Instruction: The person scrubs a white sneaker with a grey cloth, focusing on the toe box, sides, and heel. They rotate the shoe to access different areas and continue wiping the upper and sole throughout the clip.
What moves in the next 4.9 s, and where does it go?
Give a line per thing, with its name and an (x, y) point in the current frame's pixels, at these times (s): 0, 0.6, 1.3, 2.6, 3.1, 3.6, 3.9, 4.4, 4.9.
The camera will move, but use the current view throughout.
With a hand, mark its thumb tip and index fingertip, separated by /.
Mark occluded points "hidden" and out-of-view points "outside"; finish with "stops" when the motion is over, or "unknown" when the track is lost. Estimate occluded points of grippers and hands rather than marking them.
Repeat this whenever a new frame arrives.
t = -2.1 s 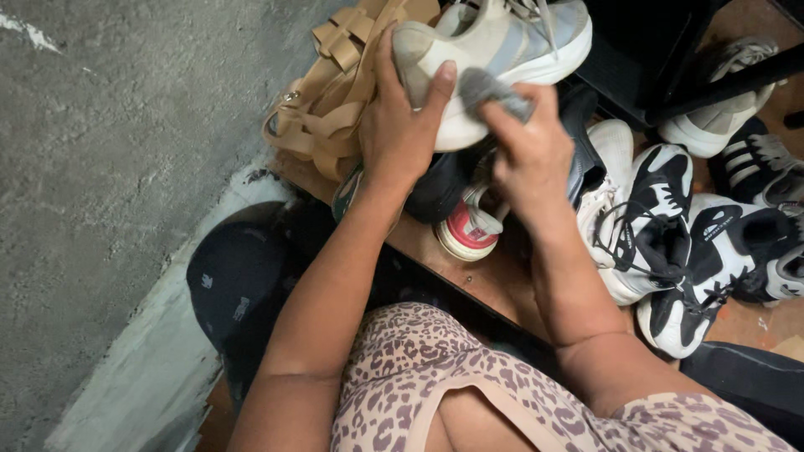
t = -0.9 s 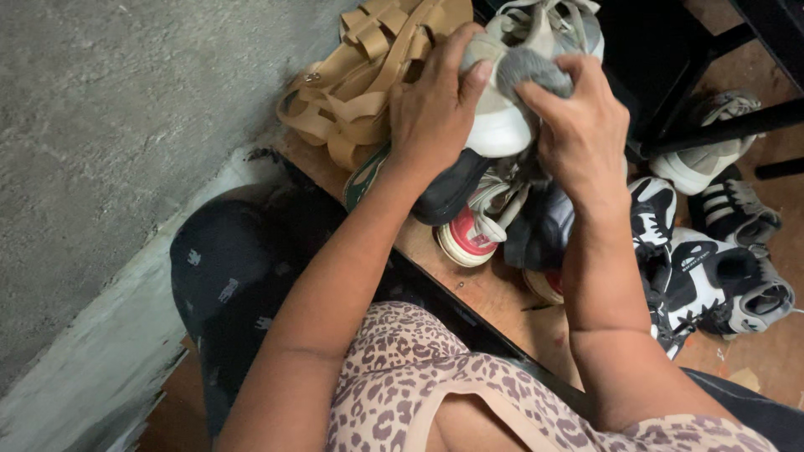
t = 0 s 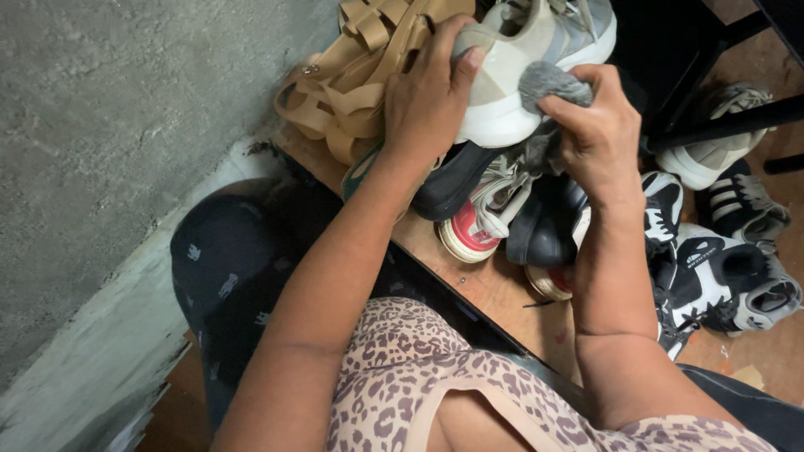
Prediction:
white sneaker with pale blue stripes: (525, 53) (535, 55) (554, 60) (562, 76) (557, 76) (558, 76) (555, 78) (557, 59) (561, 52)
grey cloth: (553, 85) (565, 79) (561, 59) (571, 66) (574, 56) (571, 56) (580, 53) (606, 61) (535, 98)
left hand: (479, 54)/(467, 18) (484, 58)/(465, 8) (503, 91)/(505, 41) (499, 122)/(499, 89) (500, 122)/(501, 90) (500, 125)/(501, 92) (498, 124)/(497, 91) (482, 100)/(477, 62) (481, 89)/(474, 51)
right hand: (565, 117)/(543, 99) (570, 115)/(555, 90) (559, 110)/(544, 78) (582, 104)/(567, 72) (570, 100)/(562, 69) (573, 98)/(566, 67) (575, 98)/(568, 66) (601, 108)/(592, 70) (547, 140)/(532, 107)

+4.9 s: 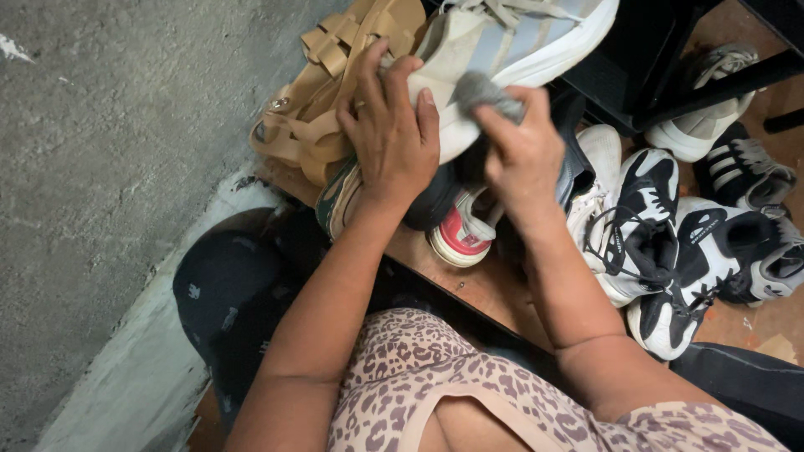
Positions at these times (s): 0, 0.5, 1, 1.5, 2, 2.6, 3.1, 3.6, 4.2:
white sneaker with pale blue stripes: (500, 48) (493, 52) (488, 48) (482, 51) (506, 66) (437, 70) (421, 72) stops
grey cloth: (486, 95) (463, 125) (497, 99) (583, 40) (590, 70) (603, 88) (587, 64) (564, 73) (554, 75)
left hand: (428, 96)/(413, 60) (419, 89)/(407, 56) (415, 85)/(404, 53) (417, 85)/(404, 54) (440, 88)/(433, 52) (513, 86)/(569, 28) (507, 72)/(528, 45) (497, 72)/(514, 37) (490, 66)/outside
right hand: (507, 135)/(484, 105) (490, 156)/(468, 139) (512, 132)/(496, 111) (567, 83)/(577, 37) (597, 57)/(617, 14) (597, 105)/(609, 66) (579, 101)/(578, 63) (564, 110)/(555, 76) (562, 104)/(553, 85)

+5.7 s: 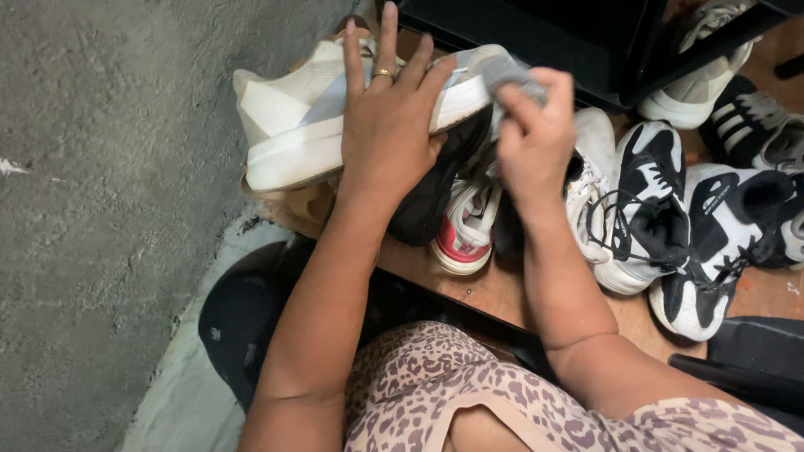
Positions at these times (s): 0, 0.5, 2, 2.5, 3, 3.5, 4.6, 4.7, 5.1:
white sneaker with pale blue stripes: (358, 110) (602, 8) (469, 116) (452, 120) (447, 124) (444, 125) (445, 118) stops
grey cloth: (510, 80) outside (484, 131) (499, 133) (523, 116) (518, 123) (463, 146) (480, 138) (471, 149)
left hand: (436, 133)/(450, 49) (538, 120)/outside (449, 184)/(421, 122) (435, 182)/(419, 132) (422, 171)/(414, 142) (417, 165)/(411, 139) (451, 179)/(412, 141) (452, 180)/(411, 141) (446, 176)/(412, 141)
right hand: (521, 119)/(510, 89) (725, 64)/(748, 22) (490, 167)/(478, 141) (512, 173)/(493, 147) (540, 135)/(523, 121) (536, 140)/(516, 127) (483, 169)/(463, 162) (494, 160)/(474, 155) (493, 169)/(472, 165)

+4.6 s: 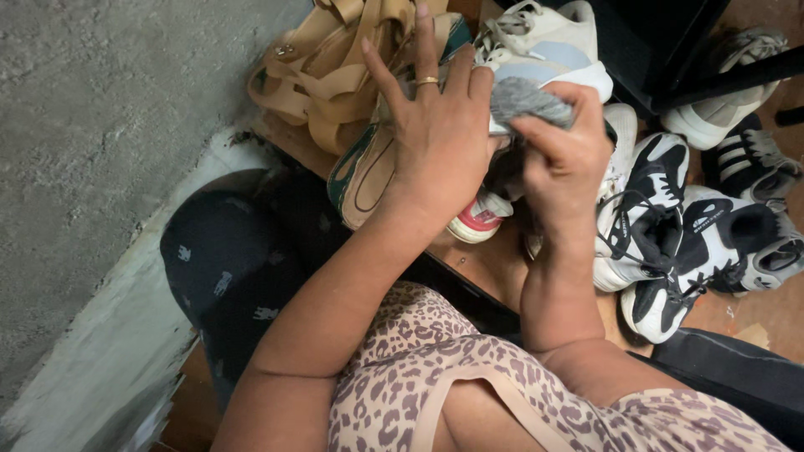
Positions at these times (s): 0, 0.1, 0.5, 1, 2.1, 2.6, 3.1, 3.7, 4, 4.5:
white sneaker with pale blue stripes: (521, 65) (519, 68) (525, 71) (522, 79) (518, 87) (524, 89) (492, 114) (647, 40) outside outside
grey cloth: (528, 103) (548, 100) (531, 111) (566, 99) (596, 94) (609, 85) (614, 113) outside outside outside
left hand: (500, 137)/(477, 80) (501, 139)/(476, 80) (496, 133)/(477, 80) (517, 134)/(477, 75) (512, 159)/(501, 61) (509, 167)/(503, 67) (562, 116)/(585, 34) (661, 58)/outside (647, 41)/outside outside
right hand: (539, 136)/(523, 121) (553, 129)/(537, 116) (544, 140)/(527, 128) (568, 141)/(556, 109) (595, 120)/(585, 89) (607, 105)/(595, 80) (616, 137)/(610, 104) (798, 67)/outside (684, 57)/(708, 4) outside

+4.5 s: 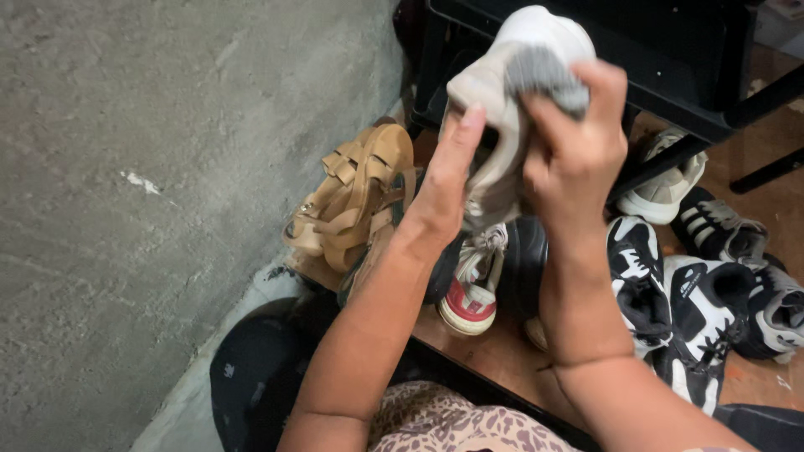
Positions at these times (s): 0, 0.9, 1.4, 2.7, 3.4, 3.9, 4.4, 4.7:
white sneaker with pale blue stripes: (509, 107) (517, 114) (542, 128) (453, 180) (450, 184) (441, 193) (450, 183) (462, 181)
grey cloth: (544, 78) (575, 112) (642, 81) (490, 181) (477, 177) (470, 175) (455, 179) (494, 202)
left hand: (471, 115)/(497, 90) (495, 150)/(517, 119) (494, 158)/(534, 115) (445, 130)/(449, 151) (416, 149)/(428, 159) (418, 157)/(425, 173) (418, 160)/(426, 172) (407, 158)/(418, 167)
right hand: (542, 127)/(534, 106) (567, 150)/(559, 117) (630, 138)/(619, 103) (510, 200)/(482, 190) (477, 201)/(476, 192) (456, 198)/(464, 188) (440, 204)/(451, 192) (472, 190)/(481, 183)

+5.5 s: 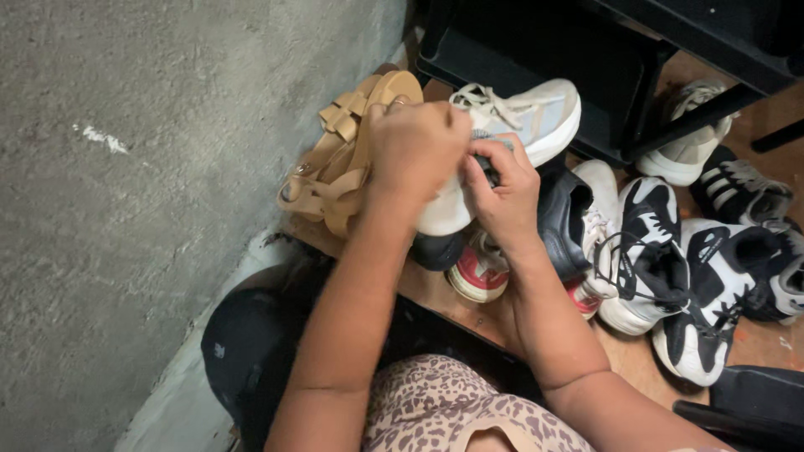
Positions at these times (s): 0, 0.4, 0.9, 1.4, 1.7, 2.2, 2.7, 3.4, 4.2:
white sneaker with pale blue stripes: (492, 141) (498, 144) (491, 150) (497, 149) (501, 135) (489, 144) (488, 140) (476, 141) (474, 139)
grey cloth: (490, 148) (533, 114) (512, 123) (505, 124) (504, 144) (561, 138) (552, 136) (487, 169) (531, 143)
left hand: (455, 118)/(447, 132) (470, 112)/(461, 141) (466, 130)/(461, 149) (473, 139)/(474, 134) (473, 135)/(476, 134) (473, 114)/(456, 118) (466, 106)/(450, 117) (451, 104)/(435, 118) (451, 103)/(437, 118)
right hand: (471, 165)/(474, 155) (506, 126)/(514, 118) (496, 132)/(502, 127) (492, 132)/(498, 126) (487, 143)/(492, 138) (544, 131)/(558, 124) (538, 126)/(555, 120) (482, 168)/(494, 163) (515, 140)/(530, 137)

